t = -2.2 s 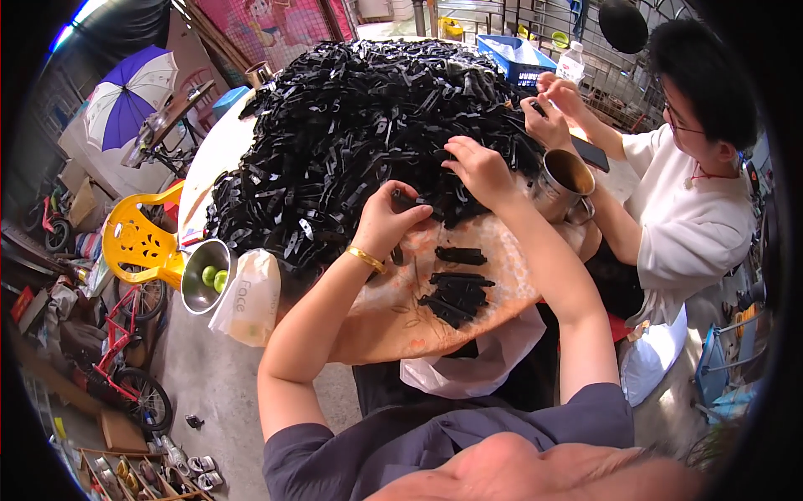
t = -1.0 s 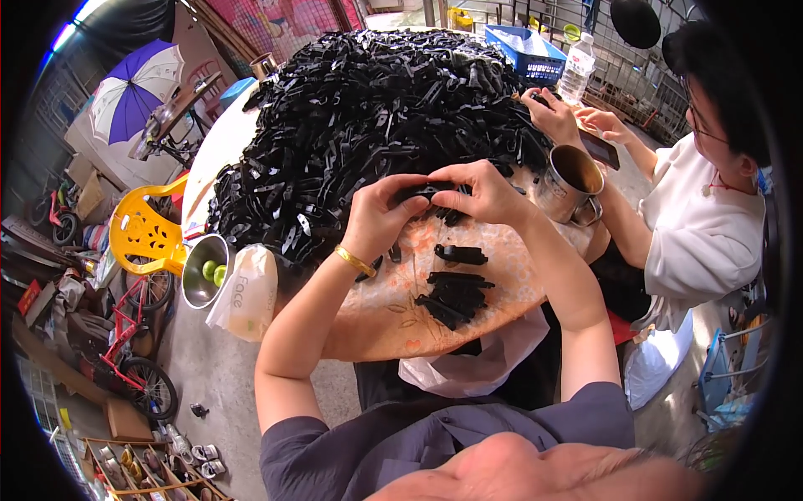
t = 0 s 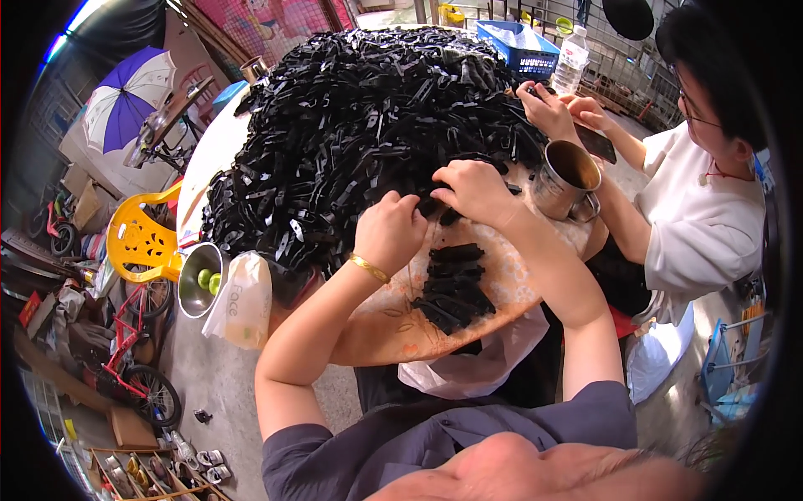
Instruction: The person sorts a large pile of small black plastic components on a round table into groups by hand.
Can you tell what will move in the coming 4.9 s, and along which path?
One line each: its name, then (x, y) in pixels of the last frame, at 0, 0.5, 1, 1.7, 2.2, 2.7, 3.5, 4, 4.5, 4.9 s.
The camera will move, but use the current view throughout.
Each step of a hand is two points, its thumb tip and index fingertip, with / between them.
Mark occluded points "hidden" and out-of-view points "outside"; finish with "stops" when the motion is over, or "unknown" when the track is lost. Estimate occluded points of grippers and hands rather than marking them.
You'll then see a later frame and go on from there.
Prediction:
stack of black plastic pieces: (425, 208) (415, 192) (415, 192) (480, 303) (480, 303) (480, 303) (480, 303) hidden hidden hidden
stack of black plastic pieces: hidden hidden hidden hidden (437, 178) (419, 194) (428, 201) (454, 328) hidden hidden
stack of black plastic pieces: hidden hidden hidden hidden hidden hidden hidden (414, 198) (384, 184) (396, 185)
left hand: (414, 214)/(412, 203) (386, 190)/(401, 201) (412, 200)/(411, 194) (429, 240)/(421, 226) (423, 226)/(418, 213) (405, 200)/(409, 187) (421, 218)/(424, 194) (425, 208)/(414, 192) (393, 187)/(387, 167) (390, 183)/(397, 178)
right hand: (432, 195)/(437, 180) (419, 192)/(415, 177) (425, 201)/(415, 178) (440, 187)/(450, 172) (431, 193)/(428, 172) (427, 199)/(415, 183) (444, 192)/(434, 180) (435, 207)/(428, 194) (448, 215)/(432, 205) (440, 194)/(432, 176)

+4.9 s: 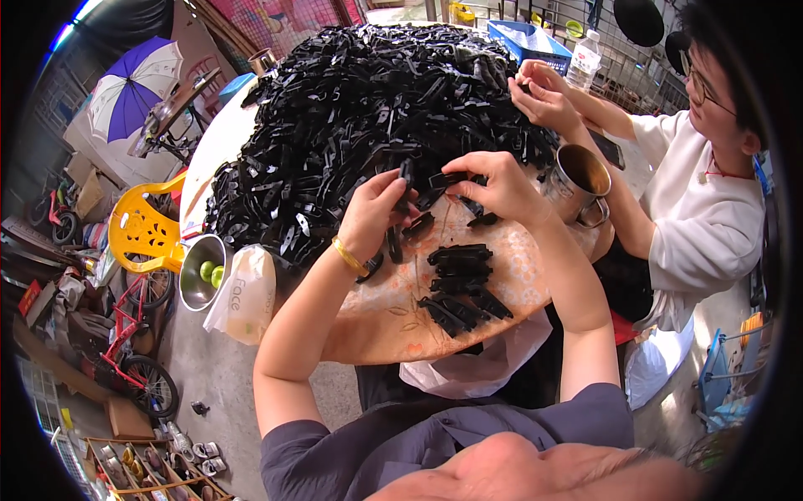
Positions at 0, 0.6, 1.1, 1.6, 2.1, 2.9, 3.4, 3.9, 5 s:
stack of black plastic pieces: (406, 182) (431, 188) (443, 214) (427, 339) stops
stack of black plastic pieces: hidden hidden hidden hidden (395, 200) (429, 193) (453, 234) (489, 305) (489, 305)
left hand: (401, 179)/(407, 175) (422, 201)/(420, 183) (439, 232)/(439, 207) (442, 216)/(432, 194) (401, 183)/(401, 173) (419, 210)/(418, 186) (445, 248)/(450, 224) (422, 204)/(416, 198) (416, 206)/(419, 188)
right hand: (451, 192)/(443, 173) (437, 201)/(431, 166) (469, 222)/(462, 193) (461, 199)/(459, 193) (427, 227)/(417, 212) (436, 204)/(431, 179) (461, 176)/(460, 172) (480, 205)/(478, 194) (436, 184)/(437, 176)

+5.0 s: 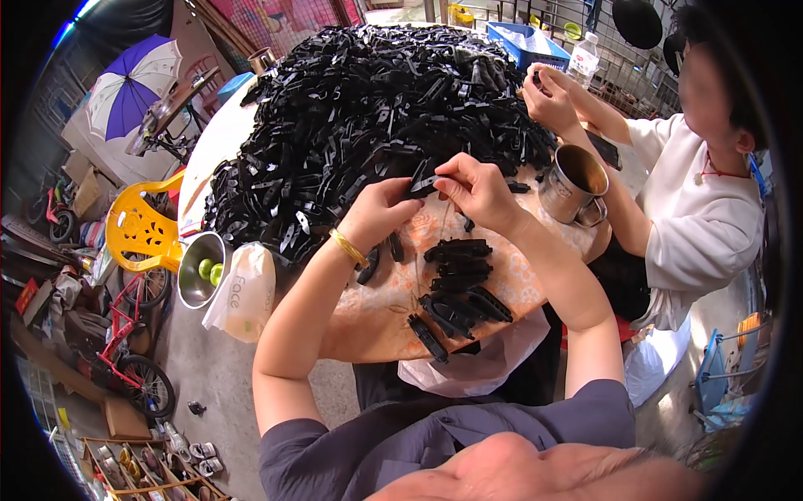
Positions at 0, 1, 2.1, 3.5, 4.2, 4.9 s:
white tissue pack: (243, 292) (243, 292) (243, 292) (243, 292) (262, 243) (264, 258)
small heap of sorted black plastic pieces: (460, 291) (460, 291) (494, 341) hidden hidden hidden
stack of black plastic pieces: (422, 184) (434, 199) hidden hidden hidden hidden
left hand: (416, 205)/(419, 187) (430, 215)/(416, 175) (470, 372)/(488, 354) (431, 153)/(395, 108) (304, 287)/(317, 263) (395, 176)/(395, 154)
right hand: (437, 183)/(438, 175) (447, 213)/(441, 193) (494, 367)/(490, 345) (425, 160)/(427, 118) (430, 157)/(434, 141) (416, 183)/(417, 167)

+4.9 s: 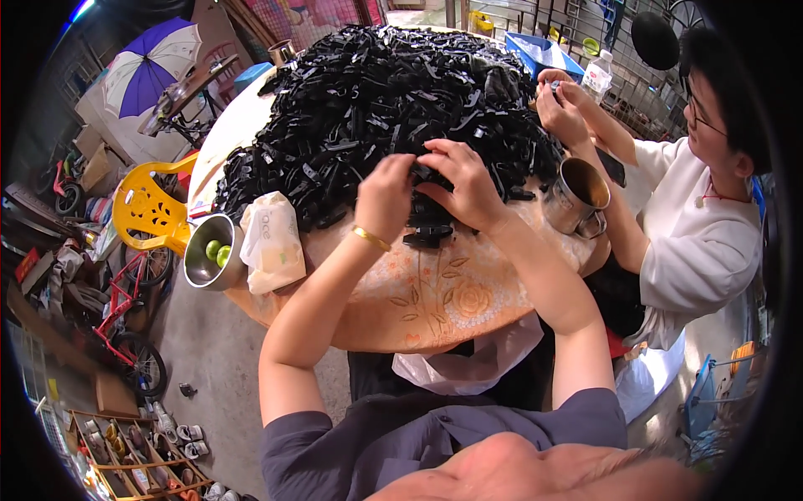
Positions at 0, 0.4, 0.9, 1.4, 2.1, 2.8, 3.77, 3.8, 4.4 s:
stack of black plastic pieces: (424, 173) (377, 159) (415, 182) (423, 184) (449, 271) (447, 282) stops
stack of black plastic pieces: hidden hidden hidden hidden (456, 224) (438, 181) (457, 267) (456, 267) (453, 273)
left hand: (406, 174)/(407, 153) (370, 162)/(371, 151) (417, 193)/(418, 169) (422, 195)/(420, 167) (451, 258)/(448, 245) (407, 179)/(424, 184) (451, 269)/(450, 250) (449, 269)/(448, 249) (401, 186)/(403, 178)
right hand: (425, 183)/(428, 167) (429, 247)/(428, 229) (429, 180)/(425, 171) (434, 199)/(434, 171) (456, 234)/(454, 220) (437, 189)/(432, 172) (433, 206)/(436, 195) (432, 211)/(435, 198) (462, 167)/(450, 145)

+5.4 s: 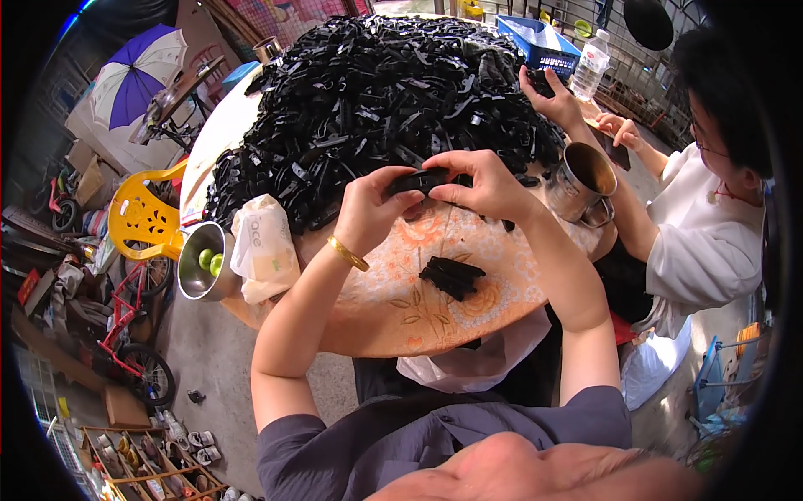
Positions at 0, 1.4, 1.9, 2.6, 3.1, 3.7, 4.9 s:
white tissue pack: (265, 248) (265, 248) (265, 248) (265, 248) (265, 248) (263, 204) (280, 205)
dark red smartphone: (287, 293) (287, 293) (287, 293) (287, 293) (287, 293) (303, 248) (458, 128)
stack of black plastic pieces: (419, 183) (449, 262) stops
stack of black plastic pieces: hidden (411, 184) (421, 186) (416, 183) (456, 243) stops
left hand: (415, 193)/(415, 175) (411, 190)/(403, 171) (395, 173)/(417, 173) (420, 193)/(424, 167) (415, 238)/(400, 216) (325, 250)/(278, 202) (386, 167)/(398, 120)
right hand: (434, 194)/(424, 169) (444, 187)/(433, 176) (421, 192)/(419, 174) (434, 189)/(425, 169) (426, 198)/(428, 187) (416, 217)/(414, 206) (461, 132)/(399, 158)

